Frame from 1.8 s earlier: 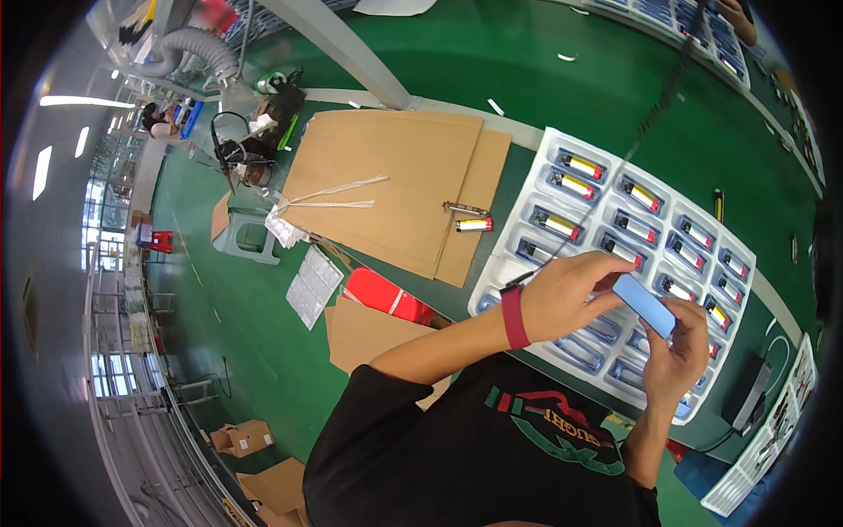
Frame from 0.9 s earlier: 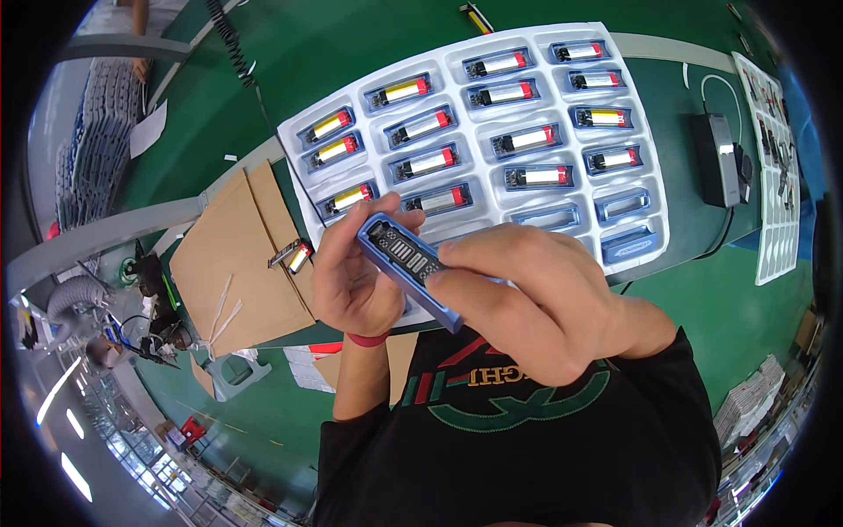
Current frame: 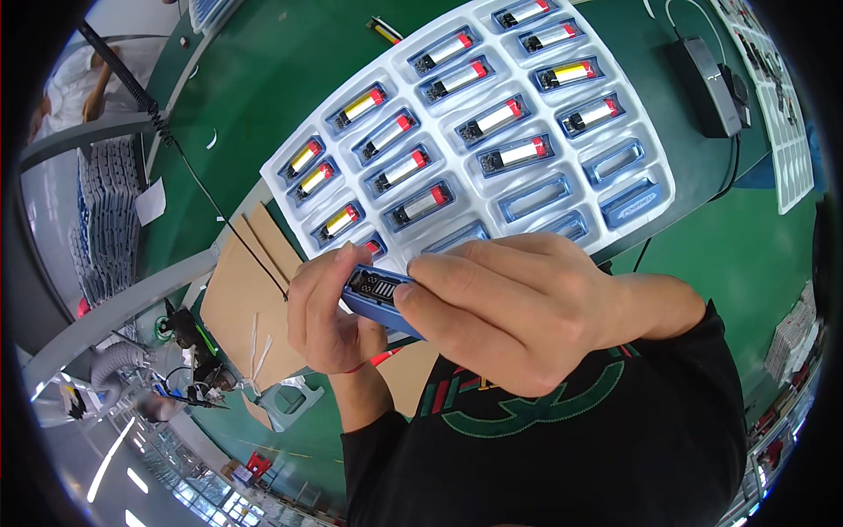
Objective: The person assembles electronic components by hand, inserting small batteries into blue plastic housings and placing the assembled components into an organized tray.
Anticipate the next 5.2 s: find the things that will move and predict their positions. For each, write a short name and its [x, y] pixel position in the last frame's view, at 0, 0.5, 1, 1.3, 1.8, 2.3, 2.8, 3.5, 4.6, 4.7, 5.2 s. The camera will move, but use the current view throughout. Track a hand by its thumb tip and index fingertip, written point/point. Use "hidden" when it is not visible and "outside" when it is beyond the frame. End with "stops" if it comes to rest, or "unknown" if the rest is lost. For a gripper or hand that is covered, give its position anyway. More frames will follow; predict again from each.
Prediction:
blue plastic housing with battery: [385, 298] [396, 302] [401, 289] [421, 242] [398, 231] [428, 257] [433, 255] [388, 285] [379, 284] stops
small battery module: [385, 30] [385, 30] [385, 30] [385, 30] [385, 30] [385, 30] [385, 30] [385, 30] [399, 249] [412, 263] [443, 271]
left hand: [386, 294]/[338, 249] [388, 286]/[365, 261] [387, 276]/[363, 257] [397, 251]/[381, 248] [345, 239]/[370, 253] [396, 259]/[380, 282] [408, 275]/[384, 246] [378, 303]/[364, 291] [340, 272]/[317, 242] [353, 279]/[331, 259] [376, 304]/[378, 293]
right hand: [439, 315]/[421, 286] [462, 312]/[438, 274] [458, 285]/[438, 250] [452, 255]/[436, 218] [469, 245]/[417, 180] [466, 255]/[444, 235] [446, 276]/[440, 246] [367, 259]/[363, 234] [394, 250]/[381, 248] [410, 257]/[398, 253] [445, 254]/[430, 257]

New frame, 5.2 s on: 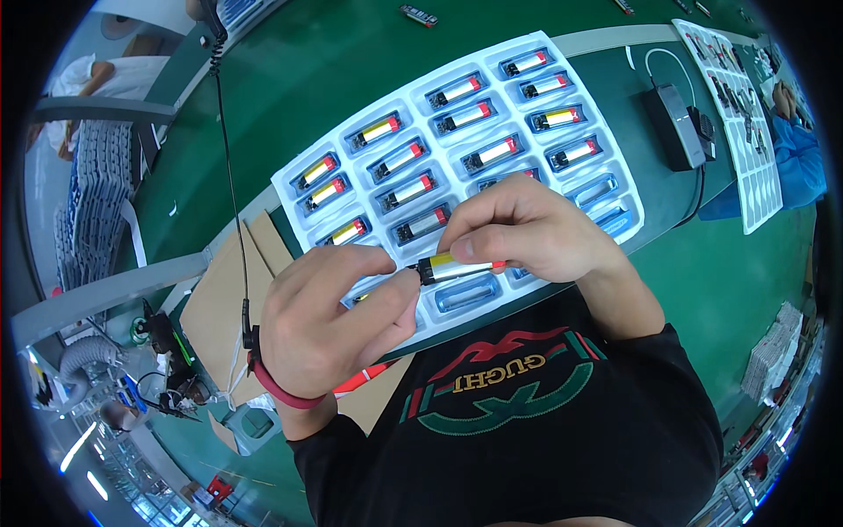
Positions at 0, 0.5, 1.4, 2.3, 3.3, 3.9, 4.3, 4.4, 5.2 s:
small battery module: [457, 266] [445, 254] [515, 198] [468, 248] [419, 226] [418, 209] hidden hidden hidden
blue plastic housing: hidden hidden [379, 265] [426, 238] [442, 214] [448, 207] [462, 220] [459, 222] [451, 255]
left hand: [393, 296]/[403, 280] [429, 259]/[415, 231] [385, 296]/[371, 239] [429, 266]/[391, 211] [431, 250]/[398, 203] [418, 238]/[394, 198] [415, 235]/[404, 198] [423, 237]/[403, 201] [409, 253]/[404, 230]
right hand: [460, 252]/[443, 257] [480, 258]/[464, 248] [531, 195]/[517, 178] [505, 247]/[504, 208] [442, 227]/[476, 183] [450, 203]/[476, 174] [469, 237]/[472, 200] [473, 239]/[477, 203] [493, 260]/[485, 229]

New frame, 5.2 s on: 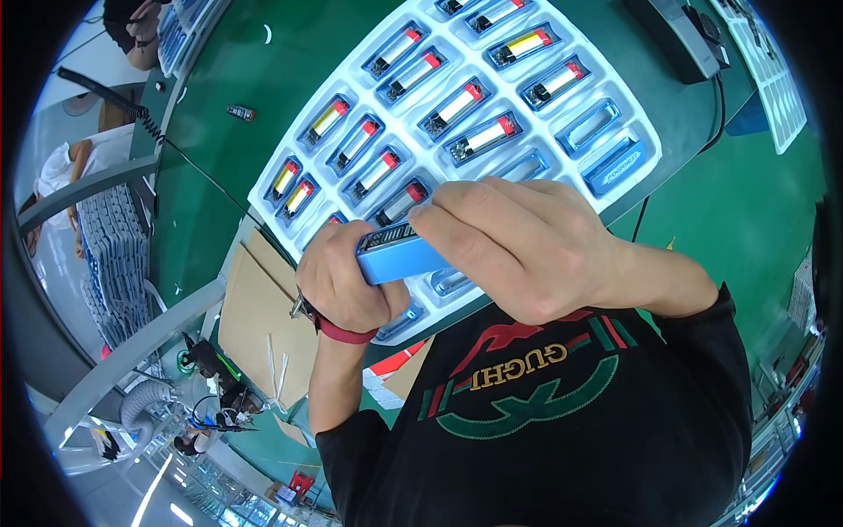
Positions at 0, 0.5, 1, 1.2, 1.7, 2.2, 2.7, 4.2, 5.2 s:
blue plastic housing: [402, 253] [412, 212] [420, 250] [413, 244] [413, 244] [413, 244] hidden hidden hidden
small battery module: [241, 113] [241, 113] [235, 131] [268, 90] [423, 149] [422, 184] [451, 181] [454, 203] [600, 95]
left hand: [381, 246]/[364, 226] [341, 195]/[286, 171] [232, 114]/[224, 116] [253, 96]/[244, 78] [366, 185]/[336, 139] [357, 222]/[361, 194] [391, 210]/[383, 188] [405, 211]/[385, 171] [498, 193]/[487, 157]
right hand: [462, 242]/[435, 214] [450, 222]/[440, 193] [456, 240]/[447, 224] [454, 196]/[435, 153] [458, 179]/[431, 123] [474, 198]/[447, 149] [497, 196]/[478, 133] [495, 234]/[495, 177] [652, 97]/[621, 81]

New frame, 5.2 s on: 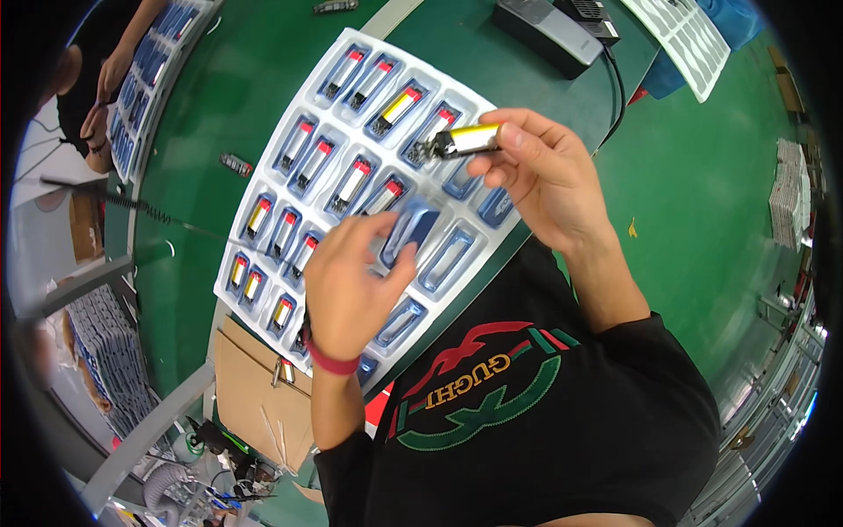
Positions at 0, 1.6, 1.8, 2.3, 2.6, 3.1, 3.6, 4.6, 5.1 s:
small battery module: [460, 141] [357, 271] [351, 274] [333, 270] [326, 273] [324, 280] hidden hidden hidden
blue plastic housing: [410, 233] [339, 282] [339, 286] [329, 275] [324, 277] [323, 286] [359, 284] [368, 299] [411, 247]
small battery module: [236, 165] [236, 165] [236, 165] [236, 165] [236, 165] [236, 165] [236, 165] [236, 165] [207, 281]
left hand: [403, 254]/[385, 226] [368, 301]/[315, 272] [367, 296]/[318, 272] [351, 286]/[303, 275] [349, 284]/[297, 279] [346, 290]/[294, 294] [344, 283]/[307, 263] [356, 301]/[334, 291] [197, 267]/[190, 277]
right hand: [507, 124]/[477, 118] [380, 277]/[362, 221] [363, 276]/[352, 239] [344, 272]/[354, 224] [341, 269]/[346, 236] [329, 280]/[340, 230] [389, 273]/[360, 252] [406, 282]/[368, 265] [431, 239]/[417, 222]

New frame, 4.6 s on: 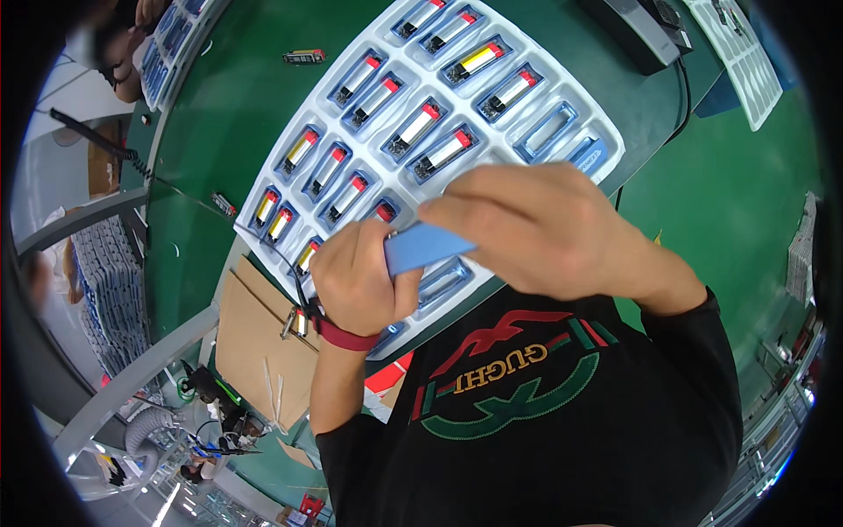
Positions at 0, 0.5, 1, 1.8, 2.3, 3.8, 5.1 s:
blue plastic housing: [427, 246] [468, 205] [438, 200] stops
small battery module: [224, 204] [226, 216] [206, 206] [220, 237] [674, 98] [266, 282] [320, 214]
blue plastic housing: [545, 132] [545, 132] [545, 132] [545, 132] [545, 132] [389, 244] [364, 221]
left hand: [405, 250]/[384, 234] [221, 198]/[211, 209] [244, 199]/[235, 168] [339, 241]/[334, 216] [534, 156]/[525, 135] [403, 268]/[348, 240] [384, 239]/[326, 241]
right hand: [477, 233]/[445, 203] [492, 200]/[484, 179] [423, 245]/[391, 138] [447, 213]/[424, 152] [691, 118]/[669, 79] [433, 242]/[410, 197] [387, 221]/[396, 163]

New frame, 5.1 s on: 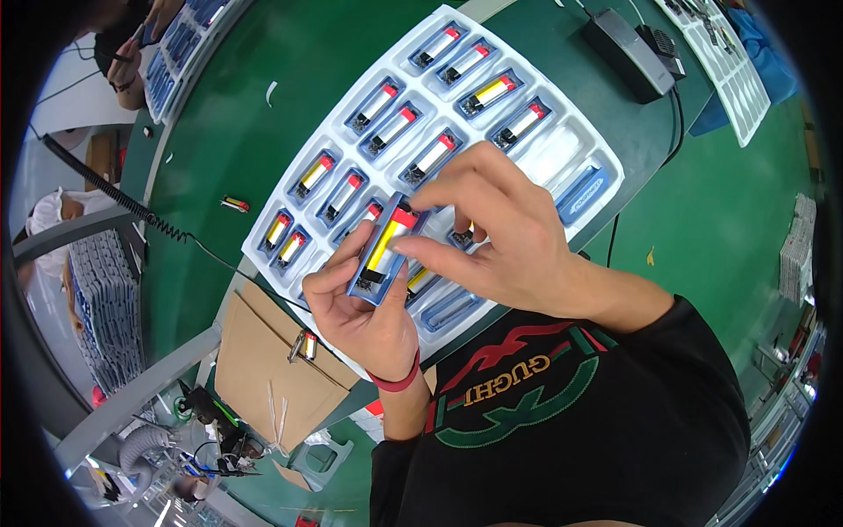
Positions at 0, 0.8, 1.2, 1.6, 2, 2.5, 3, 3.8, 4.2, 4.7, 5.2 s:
small battery module: [386, 245] [376, 231] [397, 240] hidden hidden hidden hidden hidden hidden [552, 156] [552, 156]
blue plastic housing: [383, 248] [364, 244] [390, 241] [418, 239] [393, 276] [401, 282] [392, 333] [418, 267] [563, 159] [553, 157] [553, 157]
small battery module: [234, 203] [234, 203] [234, 203] [234, 203] [234, 203] [234, 203] [234, 203] [234, 203] [217, 227] [207, 242] [241, 253]
left hand: [404, 265]/[349, 267] [370, 263]/[345, 266] [368, 264]/[344, 234] [407, 257]/[376, 232] [382, 286]/[353, 264] [380, 283]/[359, 252] [376, 299]/[357, 271] [409, 275]/[389, 257] [209, 256]/[197, 267] [210, 239]/[207, 226] [345, 258]/[303, 209]
right hand: [412, 248]/[424, 194] [407, 302]/[384, 226] [401, 246]/[387, 181] [437, 243]/[419, 217] [428, 276]/[399, 251] [451, 276]/[422, 258] [440, 334]/[416, 313] [451, 272]/[441, 244] [576, 158]/[569, 136] [556, 142]/[549, 111] [389, 248]/[368, 201]

